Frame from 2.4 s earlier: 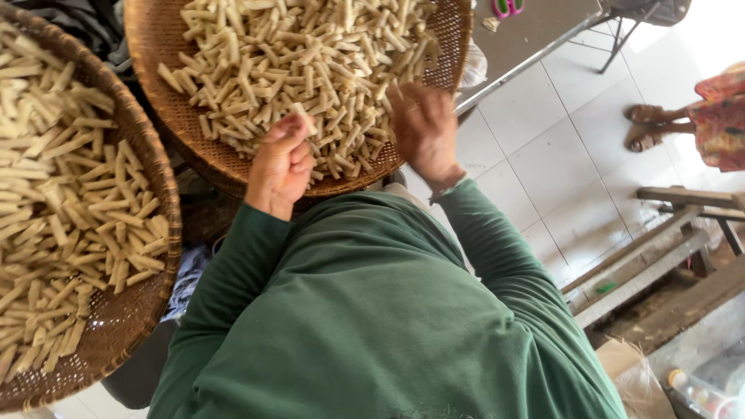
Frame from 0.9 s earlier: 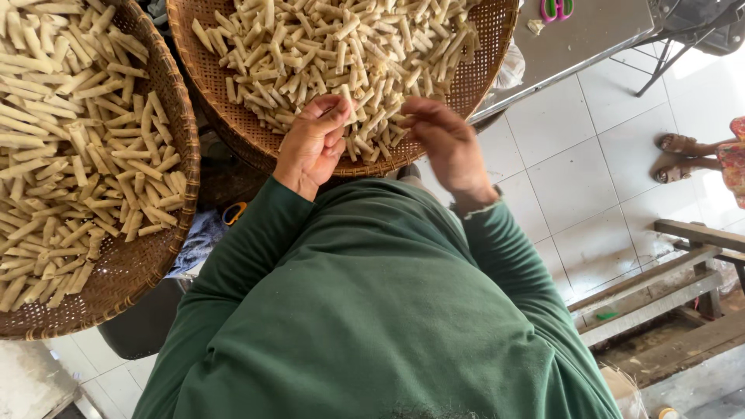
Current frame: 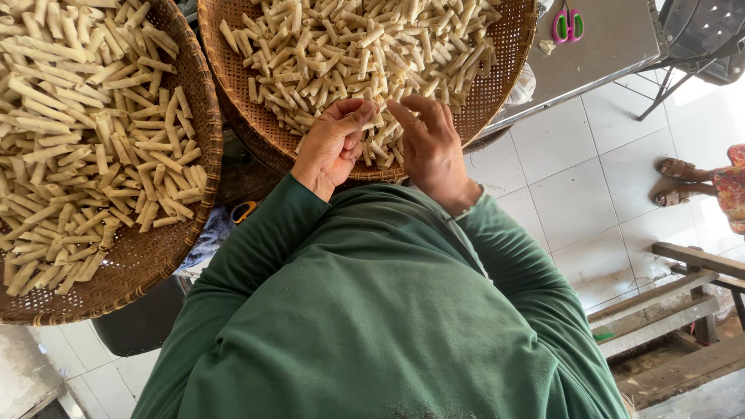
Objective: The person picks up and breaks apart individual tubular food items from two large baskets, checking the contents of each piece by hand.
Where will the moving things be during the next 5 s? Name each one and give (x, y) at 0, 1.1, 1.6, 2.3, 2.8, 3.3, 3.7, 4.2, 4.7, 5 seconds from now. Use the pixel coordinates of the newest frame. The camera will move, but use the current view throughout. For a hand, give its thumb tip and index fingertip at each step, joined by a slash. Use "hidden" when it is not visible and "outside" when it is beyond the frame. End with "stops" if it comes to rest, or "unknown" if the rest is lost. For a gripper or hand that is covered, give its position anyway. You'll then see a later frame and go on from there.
small pale tubular cracker: hidden hidden outside (364, 87) hidden hidden hidden hidden hidden hidden
slender pale tubular cracker: hidden hidden hidden hidden hidden outside (383, 58) (400, 115) (373, 123) (362, 133)
left hand: (361, 107)/(364, 104) (355, 112)/(356, 109) (358, 114)/(351, 104) (360, 98)/(363, 82) outside outside (378, 68)/(376, 66) (391, 118)/(401, 106) (363, 121)/(372, 115) (353, 126)/(354, 119)
right hand: (407, 125)/(387, 102) (397, 117)/(381, 105) (377, 6)/outside (367, 95)/(364, 44) (453, 128)/(484, 75) (492, 140)/(527, 101) (413, 92)/(439, 39) (506, 104)/(524, 81) (508, 145)/(505, 116) (508, 138)/(506, 111)

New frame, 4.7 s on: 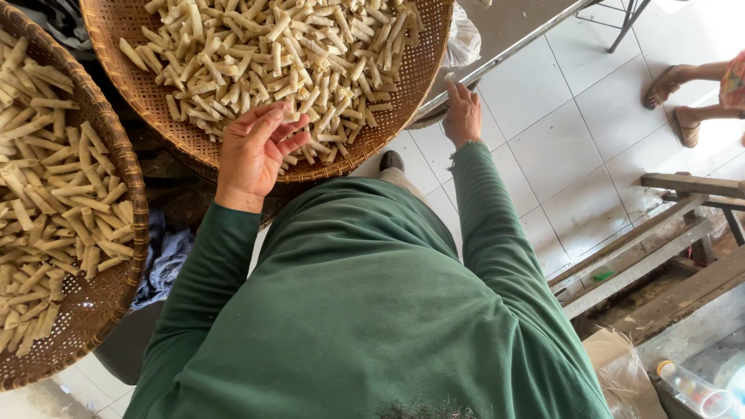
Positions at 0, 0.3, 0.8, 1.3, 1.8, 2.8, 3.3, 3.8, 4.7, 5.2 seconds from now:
slender pale tubular cracker: (287, 114) (283, 126) (281, 117) (308, 107) (303, 110) (291, 108) (280, 101) (272, 106) (288, 107) (293, 108)
left hand: (275, 114)/(283, 106) (271, 120)/(272, 113) (275, 119)/(270, 95) (297, 112)/(296, 87) (293, 109)/(297, 95) (276, 111)/(277, 93) (268, 109)/(269, 94) (270, 114)/(264, 97) (279, 112)/(265, 88) (283, 113)/(268, 93)
right hand: (457, 110)/(449, 81) (458, 103)/(450, 75) (469, 80)/(462, 68) (357, 107)/(334, 101) (332, 112)/(304, 107) (328, 100)/(290, 96) (293, 119)/(302, 100) (282, 117)/(293, 90) (293, 123)/(305, 95) (298, 123)/(310, 94)

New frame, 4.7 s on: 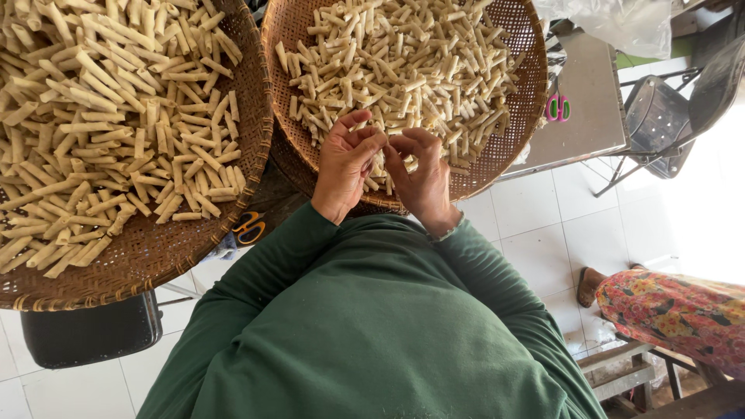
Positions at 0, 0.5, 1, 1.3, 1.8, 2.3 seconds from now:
left hand: (377, 137)/(369, 115) (377, 139)/(366, 120) (380, 141)/(369, 125) (382, 141)/(369, 124) (387, 144)/(375, 126) (368, 180)/(364, 168)
right hand: (388, 149)/(412, 131) (387, 151)/(410, 133) (390, 151)/(413, 133) (393, 149)/(416, 132) (396, 148)/(417, 130) (444, 124)/(456, 105)

